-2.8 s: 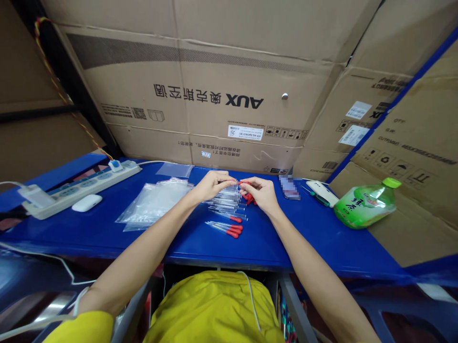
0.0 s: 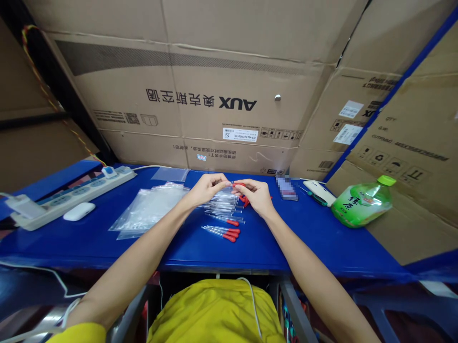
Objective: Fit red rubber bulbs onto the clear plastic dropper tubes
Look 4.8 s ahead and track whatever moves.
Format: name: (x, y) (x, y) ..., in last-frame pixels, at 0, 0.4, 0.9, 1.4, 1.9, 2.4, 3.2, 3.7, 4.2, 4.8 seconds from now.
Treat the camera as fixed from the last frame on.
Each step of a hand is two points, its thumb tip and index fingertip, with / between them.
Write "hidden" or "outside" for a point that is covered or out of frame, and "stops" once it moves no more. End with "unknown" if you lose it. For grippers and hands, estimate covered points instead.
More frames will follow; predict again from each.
clear plastic dropper tube: (223, 183) (223, 180) (224, 174) (216, 176) (215, 179) (214, 179) (214, 179) (214, 179) (213, 178) (210, 175)
left hand: (231, 183)/(228, 190) (231, 182)/(230, 183) (208, 158)/(232, 171) (204, 159)/(210, 178) (205, 166)/(207, 179) (206, 166)/(208, 179) (205, 168)/(207, 181) (206, 168)/(208, 181) (205, 168)/(207, 180) (198, 162)/(206, 178)
right hand: (235, 186)/(234, 184) (237, 184)/(236, 180) (243, 177)/(242, 176) (234, 185)/(233, 182) (231, 188)/(232, 186) (231, 187)/(232, 186) (230, 189)/(229, 187) (230, 189)/(229, 187) (230, 189)/(229, 188) (231, 185)/(229, 182)

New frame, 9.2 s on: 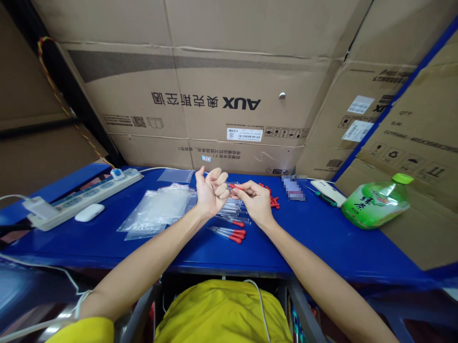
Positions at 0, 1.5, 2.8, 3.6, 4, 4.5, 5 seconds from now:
red rubber bulb: (235, 189) (236, 224) stops
clear plastic dropper tube: (218, 180) (221, 222) stops
red rubber bulb: hidden hidden hidden (262, 187) (257, 179) (246, 181) (246, 183)
left hand: (206, 166)/(210, 182) (231, 210)/(234, 207) (241, 192)/(237, 196) (241, 189)/(241, 189) (239, 185)/(239, 188) (241, 183)/(241, 191) (242, 185)/(245, 189)
right hand: (233, 190)/(235, 189) (237, 229)/(242, 226) (273, 185)/(267, 184) (265, 190)/(259, 189) (258, 185)/(253, 178) (243, 185)/(243, 182) (244, 186)/(243, 183)

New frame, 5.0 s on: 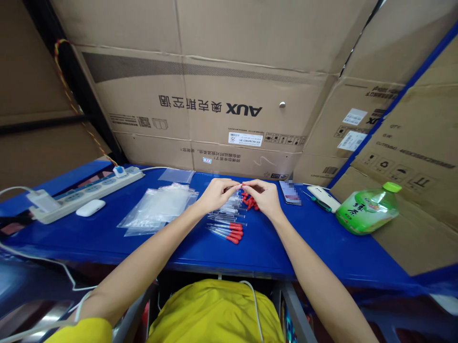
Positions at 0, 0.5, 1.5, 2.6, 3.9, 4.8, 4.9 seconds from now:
red rubber bulb: (245, 185) (243, 190) (243, 179) (242, 184) (242, 184) (237, 211) (235, 219)
clear plastic dropper tube: (230, 189) (229, 192) (226, 177) (227, 180) (226, 181) (218, 210) (219, 216)
left hand: (241, 187)/(244, 191) (238, 192)/(240, 195) (211, 162)/(222, 179) (215, 166)/(222, 181) (216, 166)/(222, 182) (226, 183)/(224, 185) (228, 203)/(227, 202)
right hand: (243, 187)/(243, 185) (241, 192)/(239, 192) (243, 184)/(246, 180) (243, 186)/(244, 185) (241, 187)/(241, 185) (237, 214)/(239, 214) (236, 222)/(238, 221)

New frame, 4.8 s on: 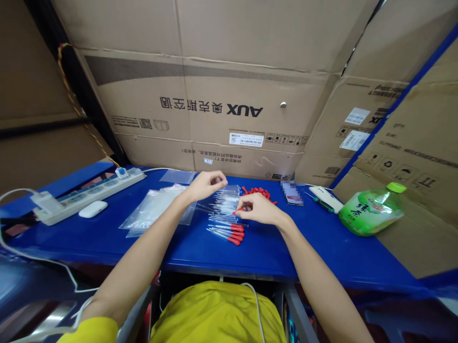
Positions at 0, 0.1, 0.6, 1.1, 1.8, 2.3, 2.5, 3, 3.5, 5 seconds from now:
clear plastic dropper tube: hidden hidden hidden hidden hidden (208, 205) (211, 201) (219, 186) (223, 186) (225, 186)
assembled dropper with red bulb: (225, 236) (225, 236) (225, 236) (224, 231) hidden hidden hidden (233, 230) (207, 239) (242, 246)
bunch of red-bulbed droppers: (230, 231) (230, 231) (230, 231) (228, 227) (233, 216) (231, 213) (231, 212) hidden hidden (235, 214)
left hand: (227, 184)/(225, 185) (229, 204)/(228, 203) (226, 223)/(229, 221) (224, 216)/(228, 214) (224, 201)/(225, 201) (204, 214)/(204, 207) (207, 206)/(208, 206) (221, 190)/(222, 189) (228, 187)/(227, 187) (231, 183)/(229, 187)
right hand: (238, 215)/(239, 215) (237, 224)/(239, 222) (230, 233)/(234, 225) (231, 238)/(229, 231) (240, 225)/(234, 223) (234, 223)/(231, 223) (236, 217)/(230, 218) (228, 220)/(227, 222) (210, 247)/(212, 217) (235, 241)/(241, 242)

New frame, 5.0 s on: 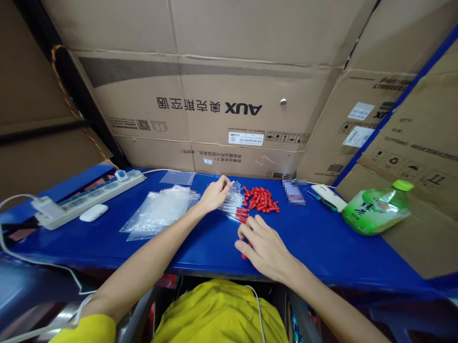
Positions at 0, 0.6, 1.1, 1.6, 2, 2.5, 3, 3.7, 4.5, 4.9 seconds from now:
red rubber bulb: hidden hidden hidden (262, 197) (260, 199) (239, 179) (241, 181) (242, 189) (245, 183) (239, 186)
assembled dropper with red bulb: (243, 249) (225, 222) (228, 230) (233, 225) stops
left hand: (231, 183)/(229, 187) (227, 179)/(225, 182) (232, 183)/(231, 187) (237, 188)/(236, 192) (239, 190)/(238, 194) (233, 181)/(235, 187) (235, 183)/(236, 190) (238, 193)/(238, 197) (211, 164)/(222, 184) (215, 173)/(215, 188)
right hand: (236, 243)/(242, 244) (221, 218)/(215, 212) (228, 232)/(229, 232) (258, 199)/(260, 197) (259, 199)/(263, 198) (236, 183)/(237, 179) (237, 184)/(238, 182) (238, 191)/(238, 188) (240, 185)/(241, 180) (237, 189)/(237, 189)

